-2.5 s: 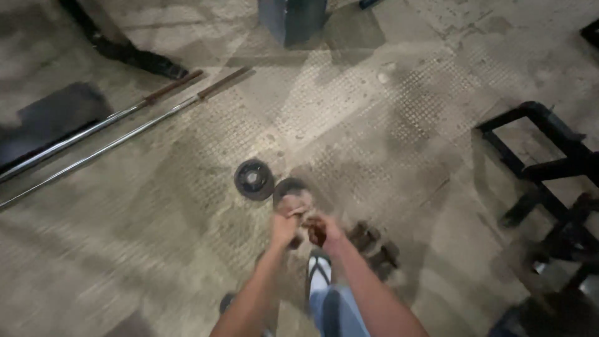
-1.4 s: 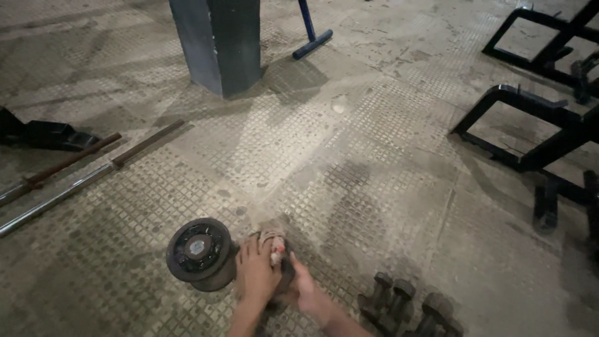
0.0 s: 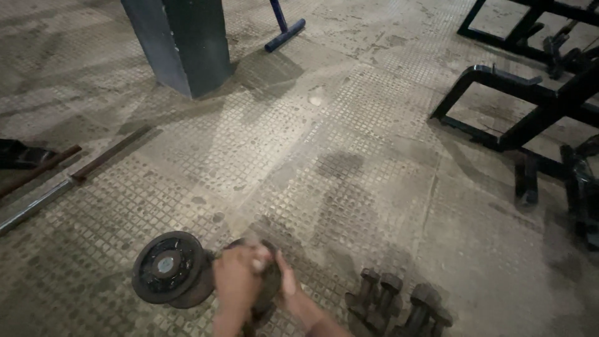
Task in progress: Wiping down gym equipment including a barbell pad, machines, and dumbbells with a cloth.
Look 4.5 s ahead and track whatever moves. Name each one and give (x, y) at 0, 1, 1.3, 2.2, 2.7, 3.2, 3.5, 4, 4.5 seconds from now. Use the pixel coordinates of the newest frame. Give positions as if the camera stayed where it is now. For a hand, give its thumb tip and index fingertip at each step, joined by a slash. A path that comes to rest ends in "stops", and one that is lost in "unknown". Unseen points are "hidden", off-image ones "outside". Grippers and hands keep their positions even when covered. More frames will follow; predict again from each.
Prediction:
pinkish-beige cloth: (255, 255) (211, 283) (224, 267) (228, 274) (236, 278) (238, 290) (219, 284) (214, 268) outside
rusty round-plate dumbbell: (259, 279) (245, 295) (247, 296) (245, 311) (253, 317) (262, 306) (253, 296) (275, 277) (196, 247)
left hand: (256, 271)/(253, 254) (230, 270)/(226, 270) (240, 270)/(238, 263) (242, 290)/(233, 283) (254, 291)/(246, 280) (257, 281)/(241, 267) (238, 275)/(235, 287) (248, 228)/(213, 234) (94, 219)/(82, 270)
right hand: (279, 255)/(256, 260) (267, 265)/(255, 278) (267, 268)/(254, 279) (262, 281)/(272, 285) (268, 284)/(258, 294) (269, 283)/(262, 289) (269, 296)/(266, 297) (287, 237)/(277, 260) (160, 156)/(193, 209)

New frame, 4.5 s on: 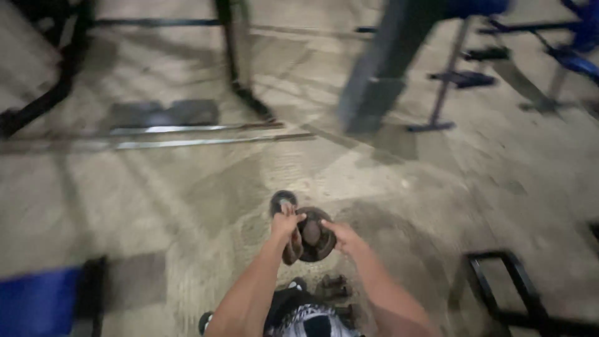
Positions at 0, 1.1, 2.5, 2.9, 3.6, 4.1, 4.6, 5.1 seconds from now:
pinkish-beige cloth: (292, 239) (92, 330) outside outside outside outside outside outside
rusty round-plate dumbbell: (313, 234) (61, 315) outside outside outside outside hidden hidden
left hand: (303, 216)/(291, 217) (72, 306)/(67, 321) outside outside outside outside outside outside
right hand: (321, 220)/(317, 226) (89, 277)/(95, 288) outside outside outside outside outside outside

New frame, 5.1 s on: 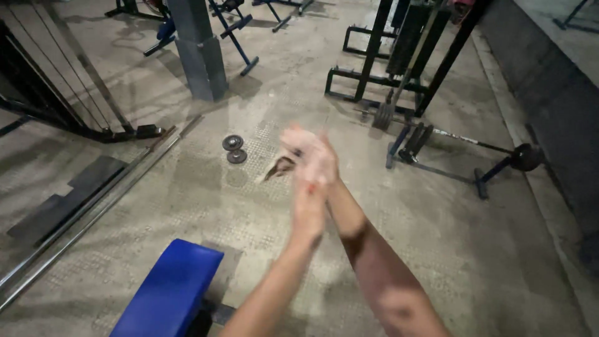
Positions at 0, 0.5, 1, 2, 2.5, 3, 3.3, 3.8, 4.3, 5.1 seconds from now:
pinkish-beige cloth: (298, 157) (299, 155) (296, 143) (311, 235) (330, 252) (298, 244) (324, 256) (314, 259) (374, 237) (292, 173)
left hand: (320, 175)/(315, 155) (311, 175)/(311, 168) (288, 119)/(291, 121) (294, 222)/(287, 218) (336, 266)/(329, 250) (296, 233)/(286, 222) (315, 252)/(317, 244) (302, 246)/(299, 238) (356, 218)/(364, 217) (281, 158)/(288, 153)
right hand: (326, 136)/(291, 133) (330, 162)/(303, 154) (296, 163)/(297, 139) (313, 237)/(307, 227) (330, 253)/(315, 243) (308, 246)/(298, 236) (333, 240)/(308, 231) (294, 254)/(284, 250) (381, 213)/(357, 214) (295, 145)/(287, 152)

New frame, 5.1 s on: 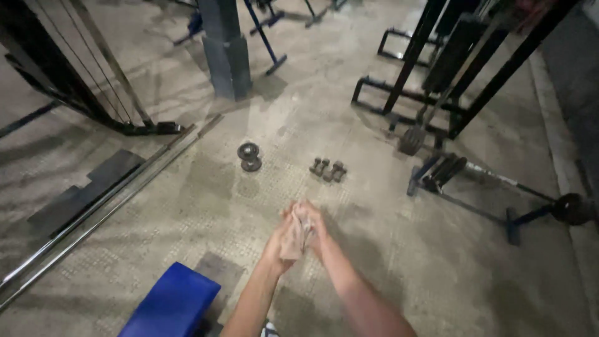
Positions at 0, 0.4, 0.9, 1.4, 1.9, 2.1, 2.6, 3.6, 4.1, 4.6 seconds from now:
pinkish-beige cloth: (298, 232) (303, 172) (298, 108) (269, 94) (254, 73) (252, 59) (271, 55) (269, 67) (272, 63) (274, 56)
left hand: (287, 217)/(296, 209) (293, 165)/(299, 157) (295, 104)/(290, 105) (266, 85)/(267, 87) (253, 69)/(253, 65) (255, 69)/(254, 59) (270, 49)/(276, 56) (264, 59)/(265, 61) (264, 49)/(274, 52) (272, 47)/(269, 43)
right hand: (305, 199)/(295, 204) (310, 145)/(295, 143) (304, 99)/(293, 99) (268, 77)/(258, 79) (260, 63)/(252, 65) (253, 51)/(241, 52) (272, 38)/(261, 45) (273, 62)/(263, 60) (286, 58)/(272, 55) (281, 55)/(272, 49)

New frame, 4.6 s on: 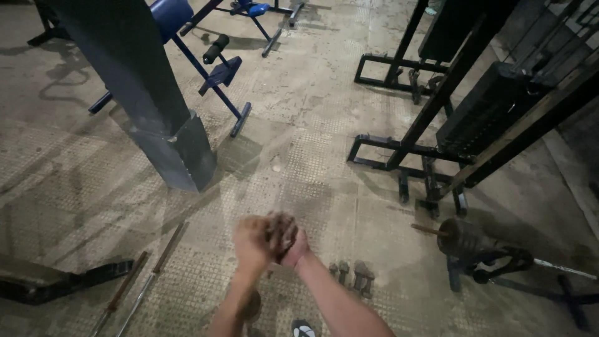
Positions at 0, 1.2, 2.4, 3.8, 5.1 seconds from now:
pinkish-beige cloth: (280, 235) (274, 223) (236, 219) (254, 221) (244, 291)
left hand: (276, 230)/(270, 222) (237, 247)/(235, 226) (228, 223)/(218, 216) (250, 213)/(236, 203) (229, 284)/(229, 285)
right hand: (287, 216)/(270, 213) (274, 213)/(257, 217) (230, 213)/(225, 216) (264, 209)/(249, 212) (265, 269)/(249, 285)

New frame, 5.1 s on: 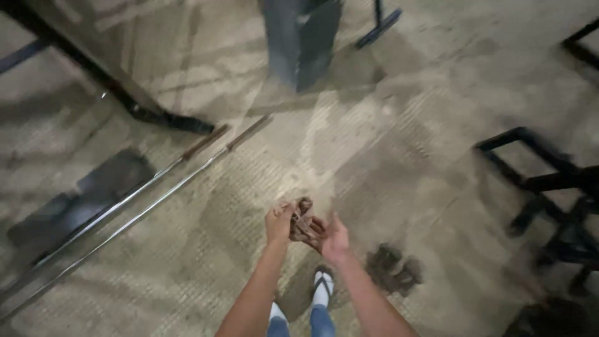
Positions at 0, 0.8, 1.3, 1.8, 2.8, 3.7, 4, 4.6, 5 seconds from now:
pinkish-beige cloth: (302, 221) (284, 227) (286, 230) (304, 241) outside outside outside outside outside
black round-plate dumbbell with silver cap: (288, 216) (288, 216) (288, 220) (310, 239) outside outside outside outside outside
left hand: (292, 206)/(291, 206) (281, 221)/(270, 217) (281, 213)/(278, 221) (306, 228)/(306, 228) (279, 327)/(285, 318) outside outside outside outside
right hand: (334, 214)/(309, 218) (308, 230)/(306, 234) (298, 223)/(298, 230) (319, 242)/(323, 243) (329, 323)/(307, 318) outside outside outside outside

